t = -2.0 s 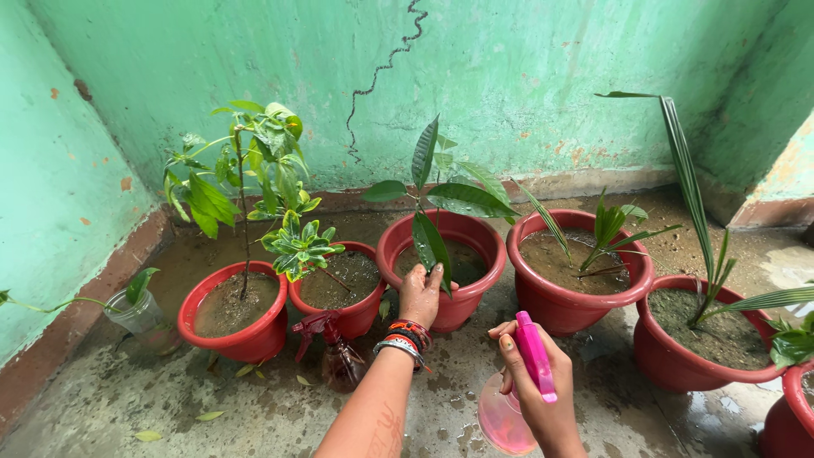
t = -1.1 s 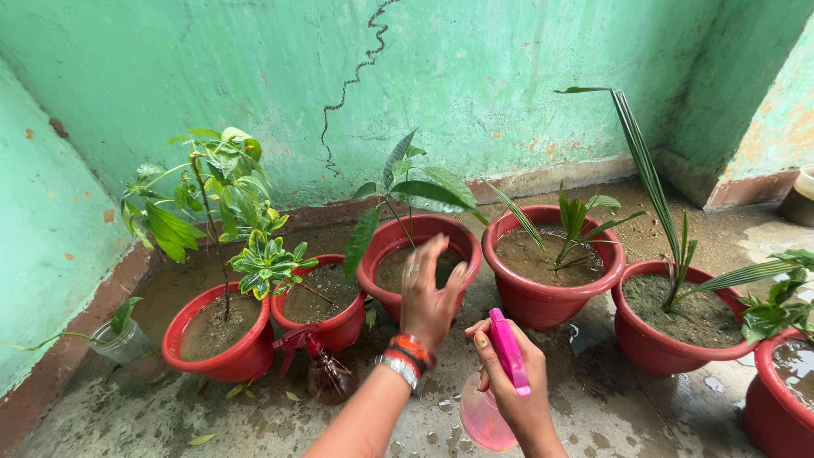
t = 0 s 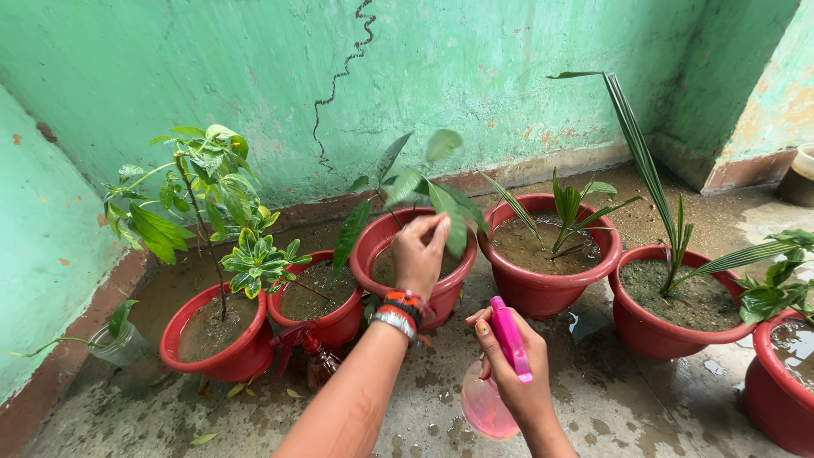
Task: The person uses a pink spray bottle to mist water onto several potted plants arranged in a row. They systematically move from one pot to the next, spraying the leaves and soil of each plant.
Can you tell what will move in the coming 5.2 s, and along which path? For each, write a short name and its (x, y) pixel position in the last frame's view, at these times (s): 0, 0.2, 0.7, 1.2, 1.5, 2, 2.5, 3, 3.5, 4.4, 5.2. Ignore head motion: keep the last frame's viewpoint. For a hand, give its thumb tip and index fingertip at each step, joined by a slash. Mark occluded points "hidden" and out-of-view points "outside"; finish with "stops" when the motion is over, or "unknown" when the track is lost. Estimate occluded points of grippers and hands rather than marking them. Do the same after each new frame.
pink spray bottle: (499, 371) (497, 374) (489, 375) (490, 377) (492, 376) (494, 375) (496, 372) (509, 370) (595, 371) (598, 371) (602, 381)
left hand: (445, 223)/(444, 217) (440, 249)/(435, 246) (446, 288)/(424, 261) (448, 289)/(438, 271) (447, 289)/(438, 271) (453, 233)/(444, 215) (407, 215)/(378, 192) (466, 276)/(461, 259) (573, 291)/(559, 254) (574, 335)/(560, 268) (571, 343)/(559, 270)
right hand: (479, 324)/(473, 325) (479, 325)/(472, 324) (468, 331)/(464, 331) (469, 331)/(467, 334) (474, 327)/(470, 331) (474, 325)/(469, 329) (477, 325)/(472, 327) (494, 322)/(488, 323) (595, 312)/(588, 315) (591, 315)/(588, 317) (594, 323)/(593, 324)

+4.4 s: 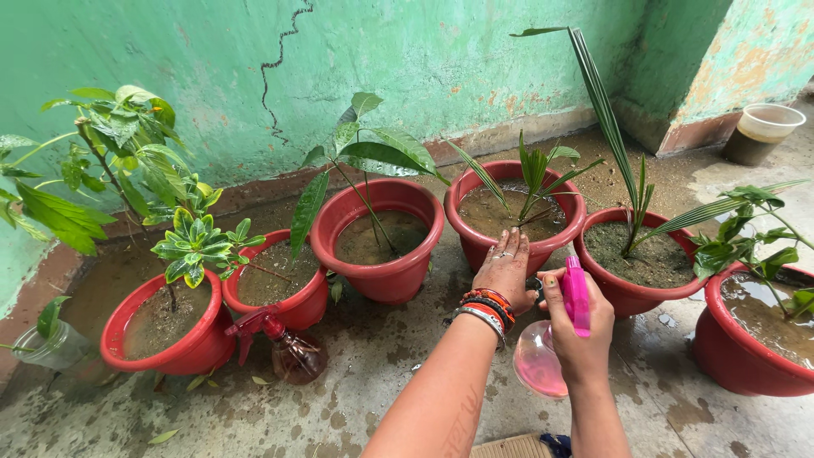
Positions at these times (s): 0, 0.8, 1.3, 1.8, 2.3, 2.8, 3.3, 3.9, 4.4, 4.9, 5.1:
pink spray bottle: (556, 332) (560, 342) (560, 346) (564, 354) (588, 387) outside outside outside outside (211, 451) (205, 427)
left hand: (535, 297)/(521, 232) (532, 305)/(520, 234) (532, 307)/(521, 234) (531, 307)/(521, 237) (448, 334)/(425, 278) (346, 323)/(310, 284) (181, 287)/(172, 273) (175, 283)/(169, 253) (193, 280)/(207, 255) (189, 281)/(209, 260) (189, 285)/(211, 263)
right hand: (548, 277)/(546, 279) (552, 285)/(551, 286) (547, 291)/(544, 293) (552, 298)/(547, 299) (577, 314)/(568, 314) (513, 374)/(504, 368) (311, 438)/(307, 430) (230, 453)/(238, 445) (228, 428)/(237, 422) (159, 370)/(171, 367) (145, 348)/(158, 347)

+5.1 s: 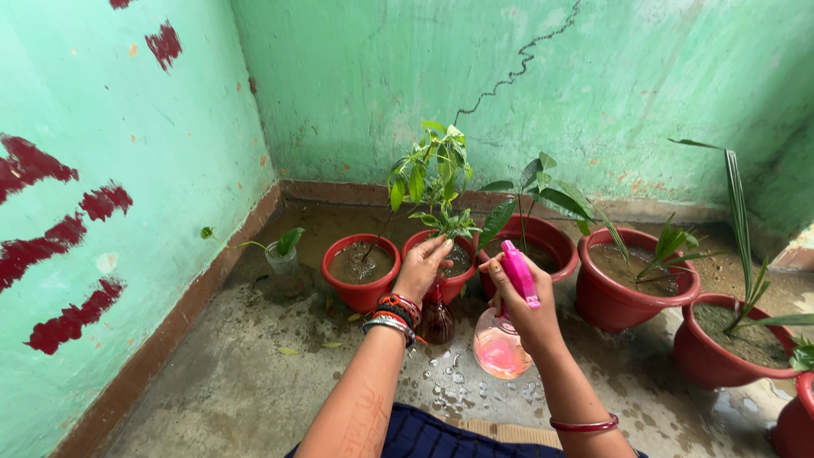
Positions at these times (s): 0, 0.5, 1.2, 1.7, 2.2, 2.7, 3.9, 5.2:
pink spray bottle: (509, 317) (492, 305) (497, 310) (500, 309) (498, 303) (474, 284) (496, 270) (512, 305)
left hand: (449, 246)/(450, 238) (449, 248)/(449, 241) (422, 230)/(421, 226) (395, 178)/(378, 159) (417, 178)/(419, 167) (421, 204)/(424, 194) (416, 205)/(417, 192) (419, 236)/(410, 214)
right hand: (491, 265)/(486, 269) (470, 256)/(471, 260) (480, 260)/(478, 263) (483, 259)/(481, 262) (477, 253)/(473, 259) (446, 232)/(445, 235) (474, 213)/(469, 221) (497, 249)/(492, 252)

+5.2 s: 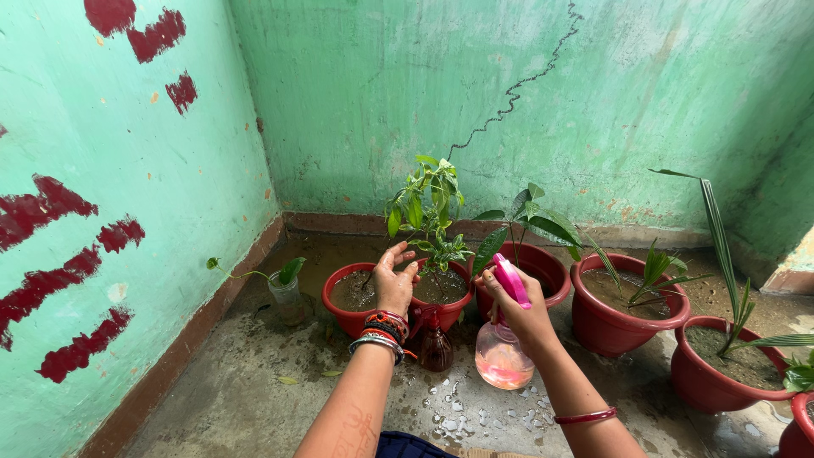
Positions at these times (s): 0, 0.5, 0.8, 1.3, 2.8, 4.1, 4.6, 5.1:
pink spray bottle: (505, 329) (503, 337) (503, 340) (502, 343) (482, 291) (475, 274) (466, 290) (439, 331)
left hand: (415, 265)/(406, 244) (434, 278)/(420, 260) (446, 268)/(439, 271) (436, 271)/(437, 274) (435, 278)/(437, 281) (431, 279)/(435, 282) (425, 289)/(427, 292) (403, 315)/(418, 316)
right hand: (488, 276)/(484, 279) (485, 287)/(481, 294) (480, 292)/(478, 296) (477, 295)/(474, 298) (458, 237)/(459, 245) (448, 222)/(447, 230) (441, 243)/(441, 245) (418, 291)/(420, 294)

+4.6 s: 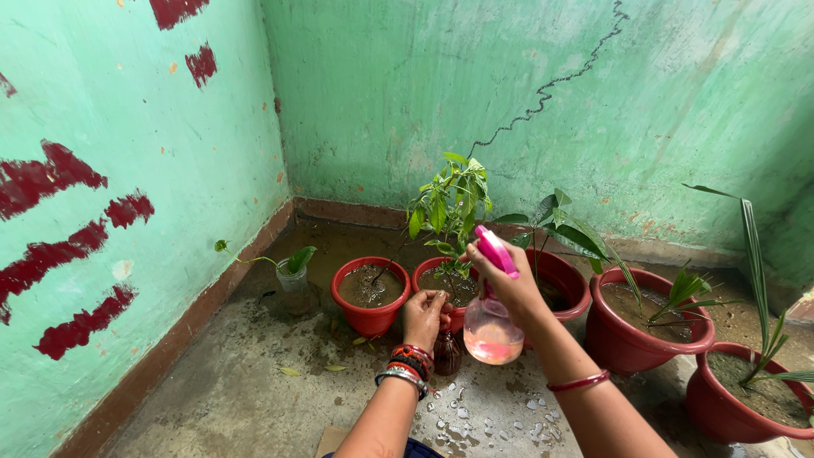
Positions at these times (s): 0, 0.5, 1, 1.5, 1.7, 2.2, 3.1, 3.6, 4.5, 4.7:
pink spray bottle: (493, 303) (460, 343) (417, 352) (406, 356) (404, 349) (355, 313) (337, 315) (359, 314) (473, 335) (478, 331)
left hand: (443, 294)/(446, 297) (420, 321)/(435, 322) (433, 363)/(408, 312) (420, 351)/(398, 322) (417, 347)/(392, 317) (325, 313)/(351, 314) (307, 316)/(333, 317) (329, 306)/(355, 302) (418, 324)/(441, 338) (421, 325)/(444, 341)
right hand: (472, 250)/(470, 252) (441, 299)/(442, 302) (395, 312)/(400, 317) (387, 313)/(391, 314) (385, 312)/(390, 308) (328, 275)/(327, 276) (304, 276)/(310, 285) (336, 286)/(343, 268) (479, 292)/(474, 293) (483, 287)/(478, 290)

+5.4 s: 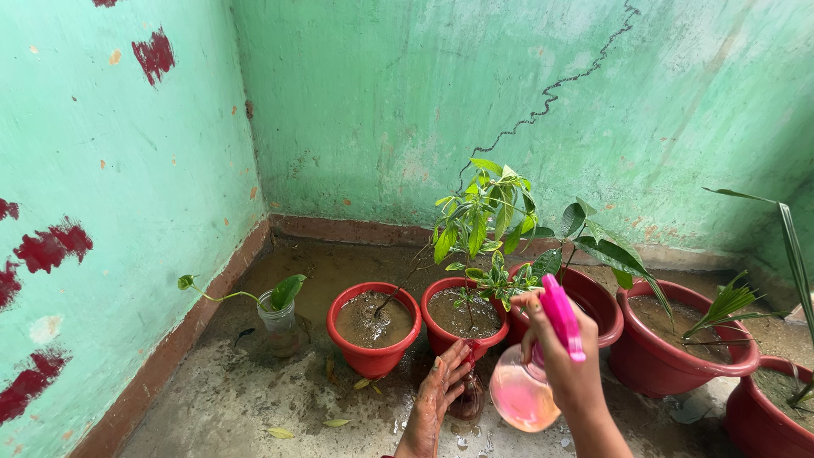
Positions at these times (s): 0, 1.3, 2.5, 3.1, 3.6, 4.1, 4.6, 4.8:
pink spray bottle: (537, 361) (611, 457) outside outside (651, 428) (658, 385) (681, 377) (682, 372)
left hand: (435, 358)/(459, 342) (433, 393)/(438, 372) (514, 316)/(508, 308) (527, 311)/(539, 320) (545, 326)/(560, 332) (544, 323)/(559, 329) (541, 322)/(542, 319) (544, 322)/(545, 319)
right hand: (531, 301)/(515, 302) (597, 388)/(581, 385) (682, 452)/(672, 444) (666, 453)/(664, 454) (630, 367)/(622, 372) (644, 321)/(635, 323) (665, 310)/(656, 315) (668, 306)/(659, 315)

